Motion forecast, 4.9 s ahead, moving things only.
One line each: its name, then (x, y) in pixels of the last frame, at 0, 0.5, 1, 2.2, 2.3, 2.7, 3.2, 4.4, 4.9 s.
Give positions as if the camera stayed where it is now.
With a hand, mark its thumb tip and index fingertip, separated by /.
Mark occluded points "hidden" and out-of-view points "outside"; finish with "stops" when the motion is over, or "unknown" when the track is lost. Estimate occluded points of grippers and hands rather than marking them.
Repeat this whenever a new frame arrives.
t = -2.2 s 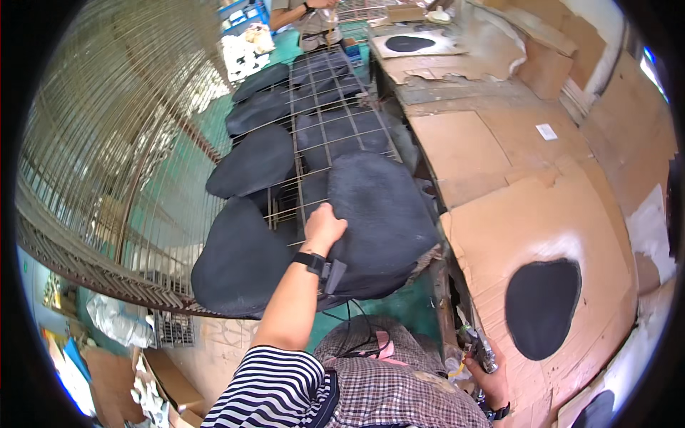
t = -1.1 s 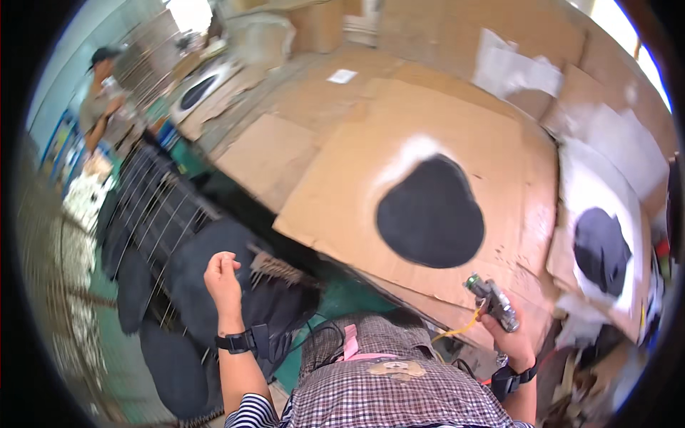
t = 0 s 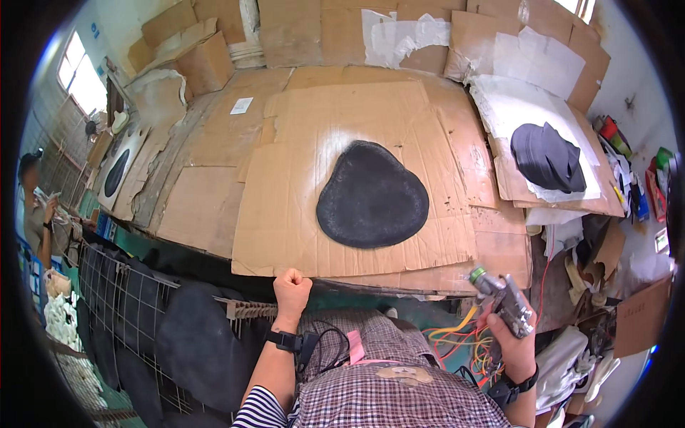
metal spray gun: (506, 301) (503, 338) (505, 319) (522, 303) (535, 295) (539, 277) (504, 278) (406, 280) (415, 281)
black saddle-shaped fabric piece: (371, 198) (371, 198) (371, 198) (371, 198) (371, 198) (371, 197) (372, 137) (132, 312) (136, 302)
left hand: (305, 280)/(295, 288) (305, 283)/(296, 289) (310, 277)/(307, 268) (330, 232)/(330, 230) (332, 231)/(331, 229) (338, 231)/(332, 225) (346, 129)/(337, 115) (153, 305)/(155, 303) (148, 320)/(156, 309)
right hand: (489, 316)/(497, 288) (488, 356)/(496, 323) (497, 333)/(501, 306) (514, 323)/(515, 292) (524, 311)/(527, 285) (527, 291)/(531, 264) (497, 297)/(495, 270) (407, 297)/(403, 287) (417, 305)/(410, 288)

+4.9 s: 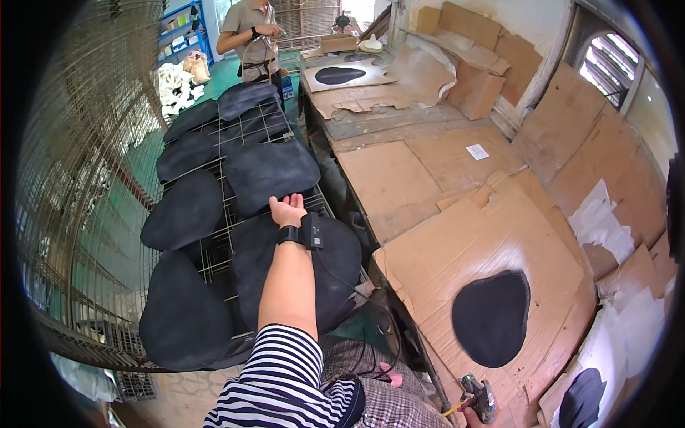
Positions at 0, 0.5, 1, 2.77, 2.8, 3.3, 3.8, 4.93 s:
metal spray gun: (481, 397) (504, 427) outside outside outside outside outside outside
black saddle-shaped fabric piece: (490, 318) (490, 318) (490, 318) (490, 318) (490, 318) (490, 318) (491, 318) (546, 291)
left hand: (270, 195)/(283, 196) (406, 229)/(406, 231) (436, 277)/(430, 268) (430, 298)/(431, 296) (432, 298)/(433, 297) (444, 301)/(443, 294) (447, 306)/(446, 305) (555, 262)/(558, 257)
right hand: (466, 411)/(470, 397) outside/(502, 422) outside outside outside outside outside outside

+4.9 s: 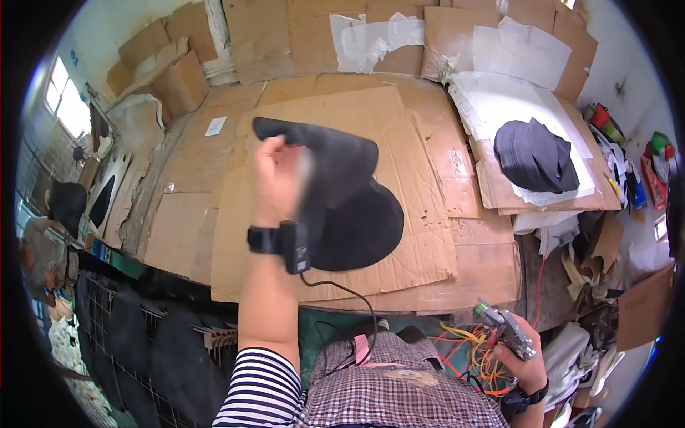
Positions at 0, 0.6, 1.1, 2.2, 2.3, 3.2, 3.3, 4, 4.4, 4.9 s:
metal spray gun: (507, 330) (504, 365) (494, 335) (493, 350) (487, 361) (499, 361) (503, 358) (435, 309) (364, 295) (396, 286)
black saddle-shaped fabric piece: (326, 163) (228, 252) (210, 243) (232, 249) (236, 249) (244, 245) (241, 246) (161, 329) outside outside
left hand: (284, 145)/(280, 138) (180, 223)/(179, 214) (174, 245)/(175, 235) (194, 244)/(192, 233) (197, 241)/(196, 231) (199, 240)/(196, 228) (192, 242)/(190, 231) (131, 368)/(121, 358) outside (213, 409)/(212, 408)
right hand: (494, 351)/(499, 316) (494, 382)/(499, 352) (473, 353)/(488, 318) (475, 367)/(486, 331) (475, 373)/(484, 338) (479, 382)/(493, 347) (482, 379)/(497, 344) (431, 330)/(425, 303) (375, 314)/(353, 295) (403, 304)/(385, 285)

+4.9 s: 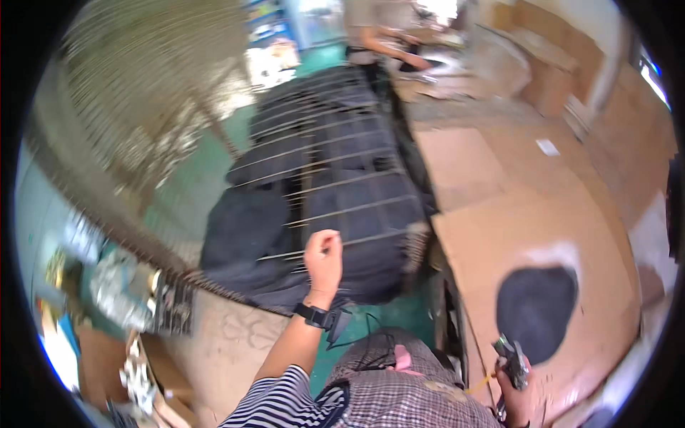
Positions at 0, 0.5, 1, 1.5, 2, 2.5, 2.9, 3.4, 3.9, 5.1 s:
metal spray gun: (512, 362) (489, 421) (492, 418) (499, 367) (493, 348) (503, 370) (530, 414) outside outside outside
black saddle-shaped fabric piece: (535, 311) (535, 311) (536, 289) (431, 176) (335, 209) (347, 206) stops
left hand: (335, 241)/(335, 240) (477, 277)/(479, 268) (518, 262)/(521, 260) (388, 162)/(393, 152) (297, 234)/(288, 233) (336, 242)/(337, 255) (441, 258)/(441, 253) (455, 251)/(458, 247) (454, 251)/(457, 248) (463, 268)/(465, 267)
right hand: (499, 373)/(509, 353) (473, 421)/(492, 414) (476, 419)/(494, 410) (484, 377)/(495, 362) (483, 360)/(490, 343) (491, 376)/(501, 361) (514, 416)/(529, 405) outside (486, 427)/(502, 425) outside

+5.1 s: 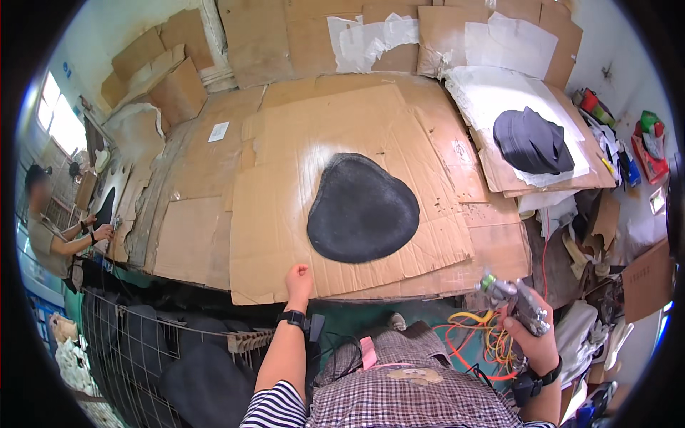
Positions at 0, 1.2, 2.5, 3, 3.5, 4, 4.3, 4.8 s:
metal spray gun: (519, 303) (520, 330) (422, 280) (388, 306) (419, 302) (515, 295) (540, 302) (521, 296)
black saddle-shaped fabric piece: (362, 210) (363, 209) (153, 345) (116, 402) (146, 425) stops
left hand: (308, 271)/(307, 268) (323, 246)/(322, 244) (98, 335)/(91, 330) (121, 417)/(124, 418) (143, 392)/(144, 382) (282, 286)/(270, 272) (304, 278)/(293, 268) (298, 277)/(290, 270)
right hand: (504, 325)/(509, 293) (511, 346)/(514, 315) (429, 299)/(412, 281) (397, 327)/(375, 303) (426, 322)/(407, 298) (508, 309)/(507, 290) (527, 319)/(529, 291) (508, 313)/(511, 285)

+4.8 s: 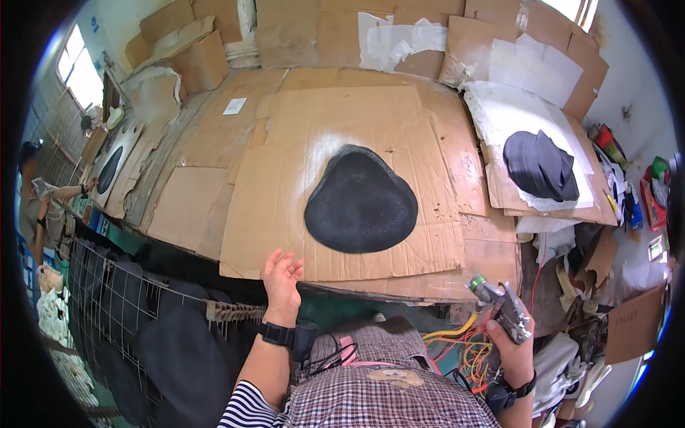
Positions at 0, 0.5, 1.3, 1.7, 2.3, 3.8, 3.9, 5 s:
metal spray gun: (504, 308) (478, 340) (493, 334) (497, 328) (517, 316) (461, 278) (455, 277) (408, 296)
black saddle-shaped fabric piece: (361, 202) (361, 202) (361, 202) (361, 202) (364, 205) (255, 165) (238, 175) (110, 314)
left hand: (286, 258)/(279, 250) (286, 258)/(278, 251) (276, 259)/(273, 254) (302, 242)/(301, 237) (309, 237)/(305, 234) (213, 144)/(205, 137) (199, 150)/(191, 143) (133, 320)/(137, 314)
right hand: (488, 324)/(496, 296) (467, 360)/(473, 326) (485, 348)/(491, 319) (491, 342)/(494, 311) (504, 339)/(508, 307) (454, 296)/(448, 275) (449, 295)/(442, 271) (407, 318)/(397, 295)

